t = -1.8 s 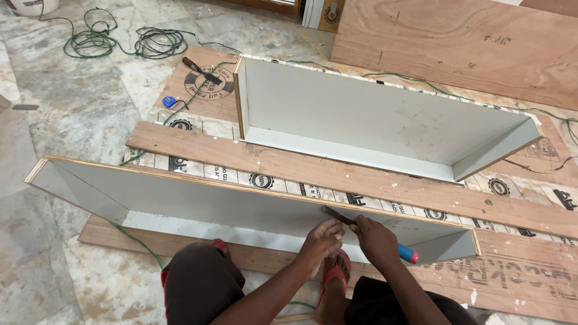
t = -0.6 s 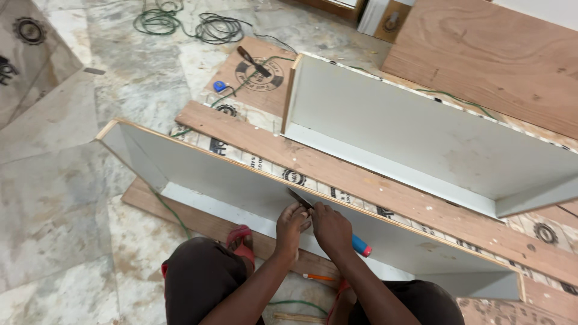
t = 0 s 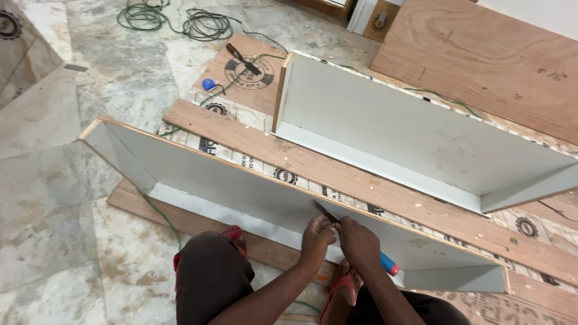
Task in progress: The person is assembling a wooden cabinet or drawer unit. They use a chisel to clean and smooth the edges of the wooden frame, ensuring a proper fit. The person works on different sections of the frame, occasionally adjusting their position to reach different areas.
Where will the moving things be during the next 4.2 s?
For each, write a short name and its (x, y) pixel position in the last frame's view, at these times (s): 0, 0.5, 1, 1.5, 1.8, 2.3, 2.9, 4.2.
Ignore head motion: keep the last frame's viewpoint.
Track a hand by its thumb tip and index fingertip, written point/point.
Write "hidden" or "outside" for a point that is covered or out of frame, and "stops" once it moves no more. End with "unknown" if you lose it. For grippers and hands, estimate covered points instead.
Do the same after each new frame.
chisel with blue and red handle: (354, 236) (319, 223) (323, 226) (305, 220) (317, 222) (323, 226) (356, 234) (314, 207)
left hand: (332, 228)/(332, 216) (301, 216)/(300, 203) (306, 219)/(302, 206) (291, 215)/(286, 200) (307, 222)/(298, 207) (312, 223)/(301, 207) (339, 230)/(339, 223) (280, 194)/(283, 200)
right hand: (336, 226)/(344, 227) (308, 218)/(311, 216) (312, 221)/(315, 219) (295, 217)/(297, 213) (310, 224)/(312, 219) (314, 222)/(317, 219) (350, 233)/(357, 224) (294, 207)/(292, 188)

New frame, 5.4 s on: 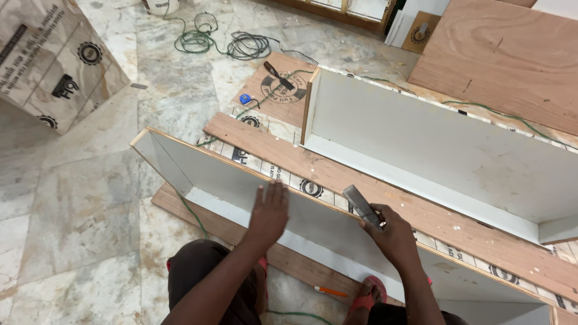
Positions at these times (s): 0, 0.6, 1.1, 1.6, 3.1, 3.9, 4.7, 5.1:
chisel with blue and red handle: (383, 229) (377, 237) (345, 223) (294, 194) (298, 190) (316, 191) (302, 208) (298, 207)
left hand: (288, 216)/(284, 186) (270, 179)/(264, 157) (238, 155)/(221, 146) (195, 146)/(192, 152) (192, 158)/(205, 166) (193, 146)/(197, 147) (271, 226)/(283, 204) (276, 213)/(289, 197)
right hand: (360, 222)/(372, 206) (350, 229)/(355, 210) (321, 219)/(325, 201) (271, 195)/(273, 179) (276, 192)/(280, 175) (293, 197)/(291, 181) (312, 204)/(304, 209) (311, 207)/(296, 211)

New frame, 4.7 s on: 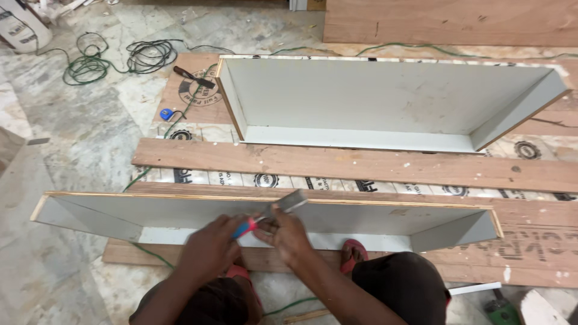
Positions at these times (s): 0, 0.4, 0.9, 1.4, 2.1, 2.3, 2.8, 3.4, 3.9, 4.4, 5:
chisel with blue and red handle: (266, 214) (262, 213) (304, 209) (319, 211) (426, 220) (449, 227) (451, 225) (474, 225) (390, 205) (391, 222) (292, 197)
left hand: (237, 244)/(243, 217) (239, 228)/(248, 207) (284, 218)/(293, 200) (294, 219)/(308, 202) (408, 228)/(416, 212) (434, 235)/(440, 218) (438, 234)/(443, 215) (447, 241)/(455, 219) (274, 214)/(269, 208) (265, 217)/(257, 211) (114, 197)/(105, 203)
right hand: (276, 206)/(269, 213) (276, 209)/(262, 217) (320, 209)/(308, 214) (336, 211)/(327, 219) (444, 225)/(430, 225) (470, 230)/(451, 232) (470, 228)/(452, 229) (469, 217)/(458, 220) (381, 207)/(385, 197) (387, 231)/(392, 223) (288, 205)/(288, 187)

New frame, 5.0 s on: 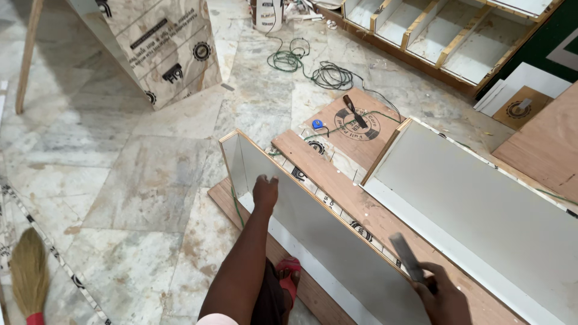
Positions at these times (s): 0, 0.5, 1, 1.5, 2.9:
chisel with blue and red handle: (422, 280) (365, 237) (371, 239) (332, 201) (320, 161)
left hand: (278, 173)/(266, 173) (261, 170)/(279, 172) (264, 162)/(282, 166) (268, 165)/(285, 169) (294, 159)/(303, 160)
right hand: (415, 284)/(423, 268) (350, 230)/(346, 217) (361, 238)/(357, 222) (319, 194)/(314, 183) (311, 161)/(318, 148)

